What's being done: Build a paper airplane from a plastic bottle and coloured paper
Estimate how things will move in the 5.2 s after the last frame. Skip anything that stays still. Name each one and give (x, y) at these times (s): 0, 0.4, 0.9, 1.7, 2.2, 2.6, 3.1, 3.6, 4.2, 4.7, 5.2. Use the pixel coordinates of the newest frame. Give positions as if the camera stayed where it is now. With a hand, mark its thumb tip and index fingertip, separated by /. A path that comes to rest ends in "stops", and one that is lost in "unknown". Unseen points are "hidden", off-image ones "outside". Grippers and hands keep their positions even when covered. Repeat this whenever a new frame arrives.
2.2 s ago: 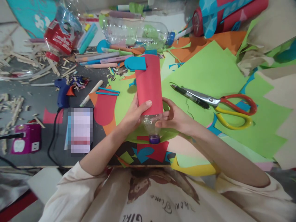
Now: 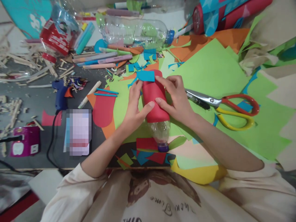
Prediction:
left hand: (153, 104)/(145, 80) (161, 102)/(156, 78) (163, 106)/(158, 81) (160, 108)/(150, 78) unknown
right hand: (154, 98)/(150, 77) (155, 99)/(152, 78) (154, 99)/(151, 77) (168, 65)/(172, 66) (155, 82)/(155, 49) (151, 82)/(150, 53) (150, 84)/(149, 55) (160, 72)/(158, 51) (158, 70)/(159, 58) (159, 74)/(160, 81) (155, 80)/(157, 81)

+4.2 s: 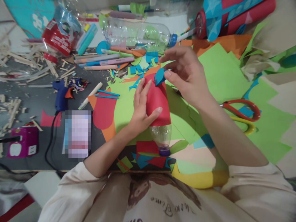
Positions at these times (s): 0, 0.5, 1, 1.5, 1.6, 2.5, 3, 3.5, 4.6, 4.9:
left hand: (162, 112)/(152, 82) (162, 112)/(152, 82) (161, 113)/(152, 82) (162, 112)/(152, 82) (162, 112)/(152, 82) (160, 114)/(145, 82) (160, 121)/(152, 86) (159, 116)/(154, 86) (159, 120)/(150, 86) (157, 114)/(153, 84)
right hand: (162, 75)/(163, 63) (162, 78)/(163, 85) (157, 83)/(160, 85) (157, 84)/(155, 70) (158, 84)/(155, 69) (158, 84)/(155, 75) (159, 92)/(156, 81) (157, 92)/(160, 68) (164, 84)/(162, 74) (161, 87)/(152, 80)

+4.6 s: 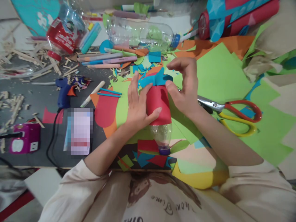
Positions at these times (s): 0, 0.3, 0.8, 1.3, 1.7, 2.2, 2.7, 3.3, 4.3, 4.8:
left hand: (161, 119)/(153, 84) (159, 112)/(155, 82) (160, 111)/(158, 84) (160, 109)/(159, 85) (161, 110)/(157, 86) (160, 112)/(157, 85) (161, 110)/(160, 81) (163, 113)/(151, 76) (161, 110)/(154, 79) (161, 110)/(151, 78)
right hand: (167, 82)/(165, 73) (163, 86)/(155, 79) (167, 93)/(158, 79) (166, 92)/(158, 77) (164, 93)/(158, 78) (167, 92)/(156, 80) (166, 93)/(156, 83) (166, 95)/(168, 74) (166, 94)/(165, 78) (166, 94)/(164, 79)

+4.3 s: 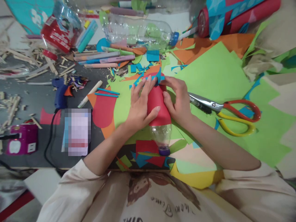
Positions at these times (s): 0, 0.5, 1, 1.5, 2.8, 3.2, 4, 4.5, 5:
plastic bottle wrapped in red paper with blue tail fins: (159, 112) (158, 112) (159, 111) (156, 108) (161, 102) (156, 101) stops
red paper wing with blue edge strip: (104, 109) (104, 109) (104, 109) (104, 109) hidden (205, 101) (202, 96) (203, 95) (201, 93)
blue hot glue gun: (61, 91) (61, 91) (61, 91) (61, 91) (61, 91) (61, 91) (58, 85) (124, 84) (129, 93)
right hand: (164, 95)/(162, 78) (164, 94)/(161, 79) (164, 93)/(159, 78) (158, 117)/(166, 89) (179, 122)/(166, 118) (179, 103)/(172, 109) (177, 97)/(174, 114) (179, 94)/(176, 113) (178, 93)/(175, 114)

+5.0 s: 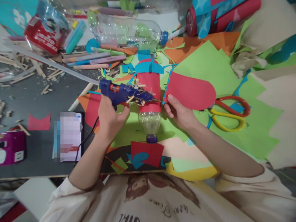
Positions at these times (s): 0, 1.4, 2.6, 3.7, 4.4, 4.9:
red paper wing with blue edge strip: (191, 91) (188, 95) (183, 98) (181, 99) (180, 99) (183, 96)
blue hot glue gun: (121, 94) (121, 96) (114, 92) (109, 90) (107, 88) (78, 81)
left hand: (125, 106)/(115, 97) (120, 107)/(114, 101) (117, 103)/(110, 98) (114, 101)/(106, 90) (113, 100)/(105, 90) (101, 97)/(80, 84)
right hand: (169, 92)/(168, 113) (165, 98)/(170, 119) (161, 105)/(171, 120) (160, 110)/(173, 121) (160, 112)/(172, 122) (165, 106)/(175, 114)

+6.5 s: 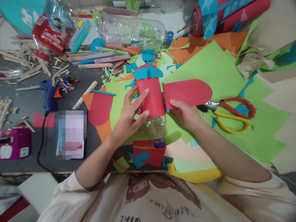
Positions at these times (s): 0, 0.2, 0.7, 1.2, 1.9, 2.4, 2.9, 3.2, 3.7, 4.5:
right hand: (167, 100)/(168, 102) (167, 100)/(169, 103) (167, 102)/(166, 101) (166, 102)/(167, 99) (165, 102)/(166, 104) (165, 103)/(166, 103) (164, 103)/(165, 103) (165, 103)/(167, 101) (165, 116)/(165, 105) (164, 114)/(161, 100)

